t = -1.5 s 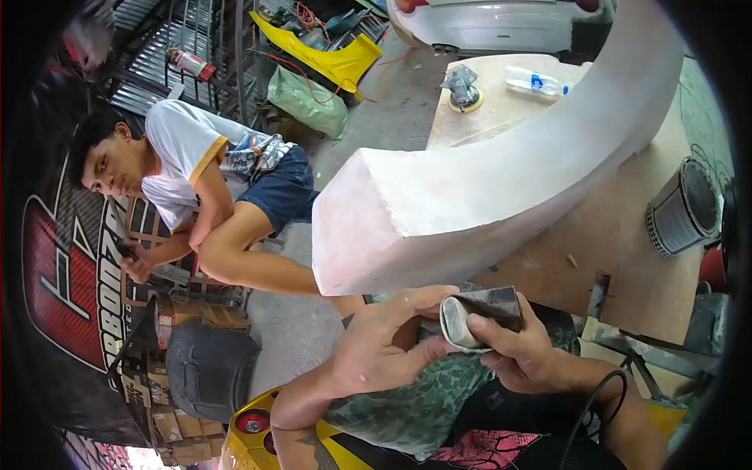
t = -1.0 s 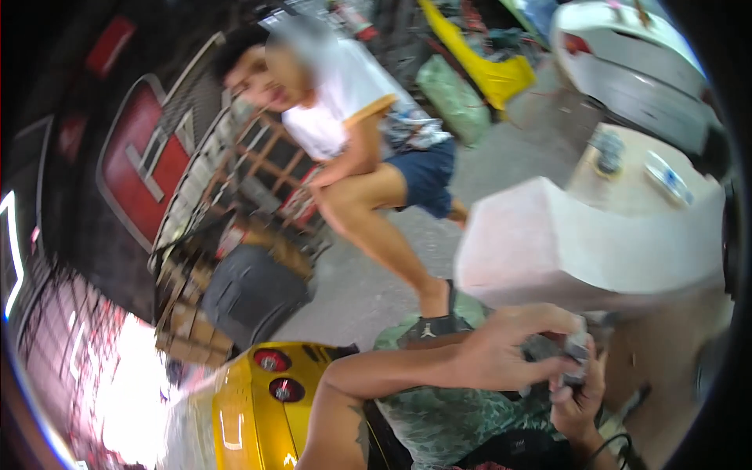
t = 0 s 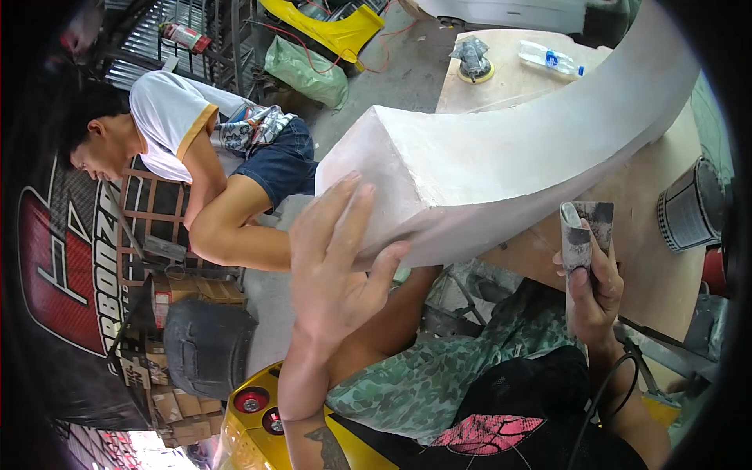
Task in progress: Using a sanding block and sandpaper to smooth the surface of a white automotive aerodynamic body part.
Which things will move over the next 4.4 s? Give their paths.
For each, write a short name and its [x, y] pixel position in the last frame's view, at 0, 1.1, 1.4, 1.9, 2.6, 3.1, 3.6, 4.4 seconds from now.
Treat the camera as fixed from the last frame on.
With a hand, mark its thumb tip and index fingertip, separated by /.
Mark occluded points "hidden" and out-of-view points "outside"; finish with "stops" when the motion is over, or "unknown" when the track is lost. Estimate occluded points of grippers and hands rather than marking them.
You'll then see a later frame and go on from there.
long curved white automotive body part: [529, 159] [538, 137] [548, 133] [530, 146] [530, 146] [530, 146] [530, 146] [599, 140]
sanding block wrapped in sandpaper: [585, 241] [566, 240] [547, 259] [559, 264] [611, 227] [642, 113] [497, 141] [522, 143]
left hand: [406, 250]/[368, 184] [438, 218]/[429, 170] [437, 221]/[429, 172] [329, 235]/[334, 219] [316, 195]/[321, 182] [405, 345]/[398, 344] [317, 206]/[286, 158] [438, 296]/[374, 165]
right hand: [574, 273]/[576, 224] [564, 264]/[559, 230] [544, 285]/[535, 253] [556, 292]/[544, 264] [606, 269]/[610, 235] [663, 128]/[653, 100] [504, 174]/[485, 136] [511, 161]/[505, 140]

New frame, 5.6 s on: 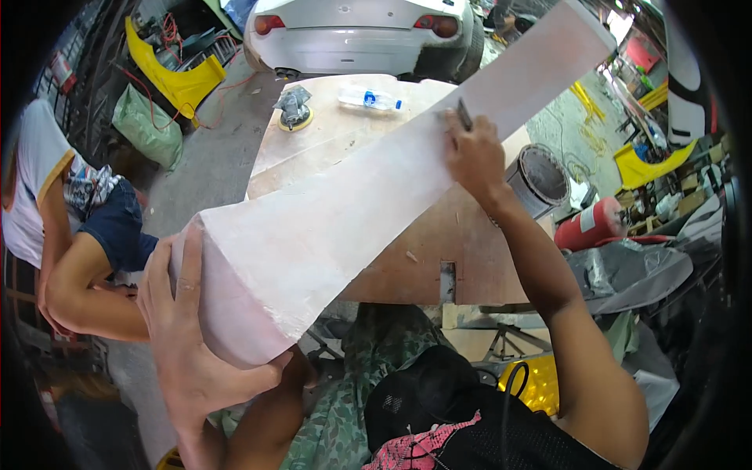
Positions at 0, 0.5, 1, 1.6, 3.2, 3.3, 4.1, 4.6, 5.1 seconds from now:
long curved white automotive body part: [405, 176] [387, 178] [369, 193] [388, 183] [402, 164] [399, 169] [383, 182] [378, 182] [369, 187]
sanding block wrapped in sandpaper: [458, 121] [429, 124] [416, 143] [463, 114] [394, 160] [417, 143] [382, 163] [316, 209] [405, 288]
left hand: [255, 359]/[186, 233] [274, 340]/[209, 217] [282, 333]/[203, 216] [271, 349]/[204, 227] [257, 356]/[188, 236] [259, 356]/[189, 238] [257, 353]/[190, 235] [259, 347]/[193, 221] [258, 347]/[191, 217]
right hand: [437, 147]/[433, 134] [440, 148]/[429, 126] [427, 153]/[410, 135] [458, 138]/[454, 122] [412, 186]/[403, 174] [431, 166]/[421, 153] [356, 192]/[349, 173] [324, 236]/[305, 209] [427, 319]/[390, 235]

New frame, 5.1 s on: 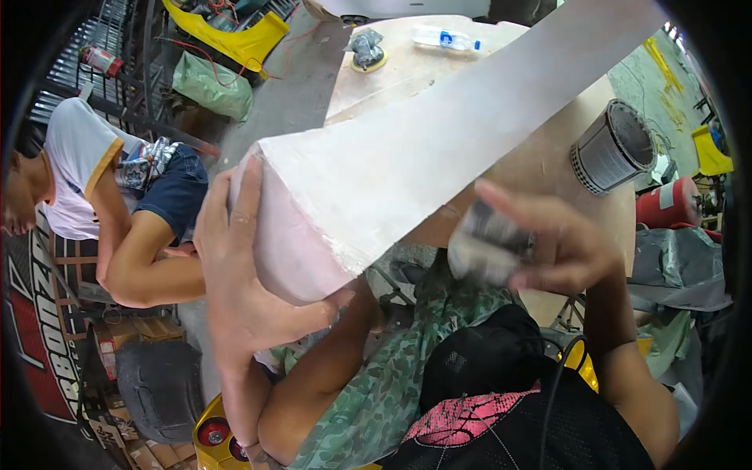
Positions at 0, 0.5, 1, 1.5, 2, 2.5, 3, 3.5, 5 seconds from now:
long curved white automotive body part: [452, 129] [450, 132] [416, 148] [415, 163] [420, 161] [415, 159] [370, 182] [467, 143] [438, 161]
sanding block wrapped in sandpaper: [488, 243] [436, 264] [384, 321] [415, 276] [410, 278] [409, 276] [418, 253] [416, 258] [400, 246]
left hand: [323, 295]/[253, 162] [319, 299]/[250, 172] [337, 287]/[254, 164] [348, 282]/[266, 163] [347, 283]/[265, 164] [350, 282]/[261, 159] [364, 262]/[287, 149] [361, 262]/[279, 153] [332, 315]/[267, 182]
right hand: [507, 282]/[476, 182] [454, 293]/[407, 195] [412, 349]/[386, 211] [432, 299]/[407, 202] [433, 299]/[414, 197] [432, 296]/[415, 196] [434, 264]/[406, 189] [437, 278]/[419, 179] [428, 262]/[404, 212]

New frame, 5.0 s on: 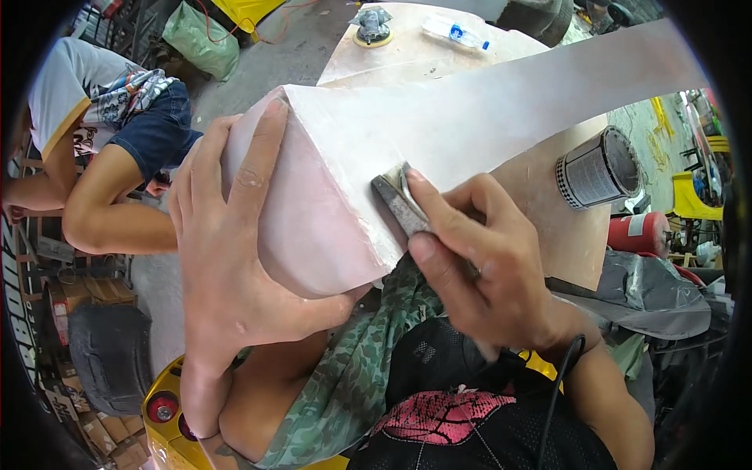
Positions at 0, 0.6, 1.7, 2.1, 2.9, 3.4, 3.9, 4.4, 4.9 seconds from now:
long curved white automotive body part: [470, 123] [441, 112] [525, 136] [526, 125] [506, 130] [511, 124] [522, 120] [506, 139] [521, 117]
sanding block wrapped in sandpaper: [405, 209] [393, 167] [438, 141] [441, 127] [400, 119] [407, 163] [459, 122] [398, 211] [453, 125]
left hand: [316, 281]/[276, 106] [347, 278]/[285, 116] [359, 303]/[308, 157] [360, 318]/[318, 169] [361, 322]/[310, 168] [356, 323]/[308, 167] [358, 324]/[311, 174] [366, 330]/[318, 181] [346, 311]/[298, 154]
right hand: [432, 232]/[417, 172] [392, 181]/[376, 120] [416, 150]/[413, 124] [417, 136]/[420, 116] [381, 115]/[383, 99] [420, 144]/[423, 116] [438, 140]/[440, 109] [413, 203]/[411, 160] [422, 145]/[426, 118]

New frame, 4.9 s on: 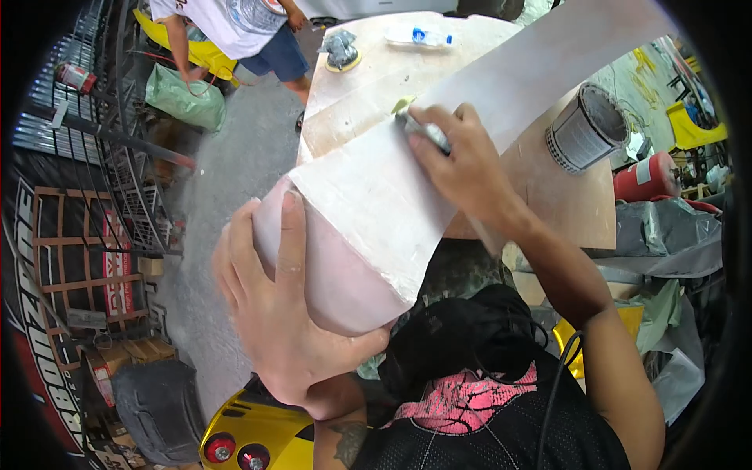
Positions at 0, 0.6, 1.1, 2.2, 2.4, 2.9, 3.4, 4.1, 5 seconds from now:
long curved white automotive body part: [476, 112] [468, 120] [484, 106] [448, 114] [463, 92] [475, 125] [454, 140] [451, 134] [453, 144]
sanding block wrapped in sandpaper: [425, 133] [392, 170] [457, 135] [433, 159] [474, 144] [483, 164] [451, 143] [425, 173] [421, 169]
left hand: [368, 318]/[295, 197] [381, 322]/[305, 202] [386, 326]/[322, 212] [402, 306]/[329, 187] [395, 320]/[336, 210] [387, 337]/[321, 230] [405, 350]/[329, 236] [418, 365]/[337, 254] [424, 357]/[338, 249]
right hand: [402, 158]/[400, 133] [393, 175]/[384, 145] [459, 148]/[459, 119] [438, 177]/[418, 143] [478, 152]/[466, 133] [496, 172]/[470, 168] [440, 195]/[420, 150] [429, 205]/[423, 177] [430, 190]/[417, 165]

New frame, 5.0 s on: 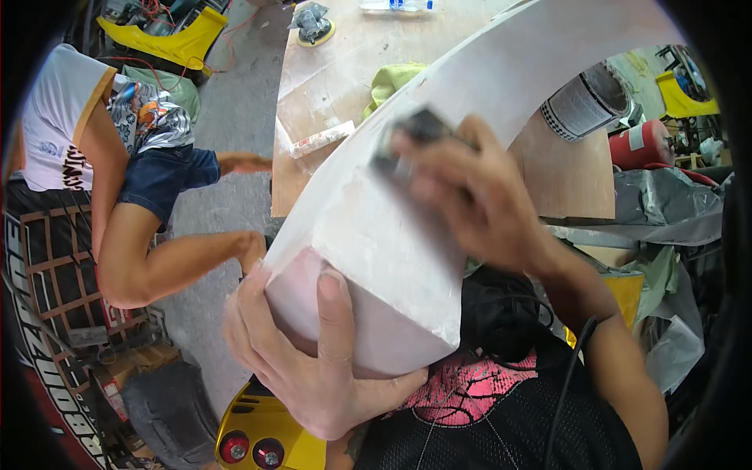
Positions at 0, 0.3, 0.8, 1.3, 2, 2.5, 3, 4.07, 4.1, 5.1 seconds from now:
long curved white automotive body part: [452, 117] [450, 116] [446, 117] [467, 112] [498, 88] [508, 78] [499, 93] [497, 96] [499, 97] [514, 81]
sanding block wrapped in sandpaper: [414, 147] [421, 137] [396, 175] [454, 114] [464, 99] [511, 62] [488, 91] [431, 176] [429, 186] [555, 127]
left hand: [431, 359]/[322, 262] [433, 360]/[322, 259] [432, 355]/[338, 260] [408, 347]/[328, 251] [390, 347]/[318, 256] [417, 351]/[320, 255] [396, 346]/[317, 260] [384, 348]/[307, 257] [384, 349]/[309, 258] [422, 360]/[317, 260]
right hand: [425, 171]/[408, 142] [429, 165]/[411, 133] [414, 194]/[392, 151] [440, 167]/[427, 130] [465, 137]/[453, 106] [495, 92]/[484, 64] [475, 126]/[461, 94] [450, 179]/[428, 135] [443, 206]/[419, 160] [551, 147]/[543, 85]

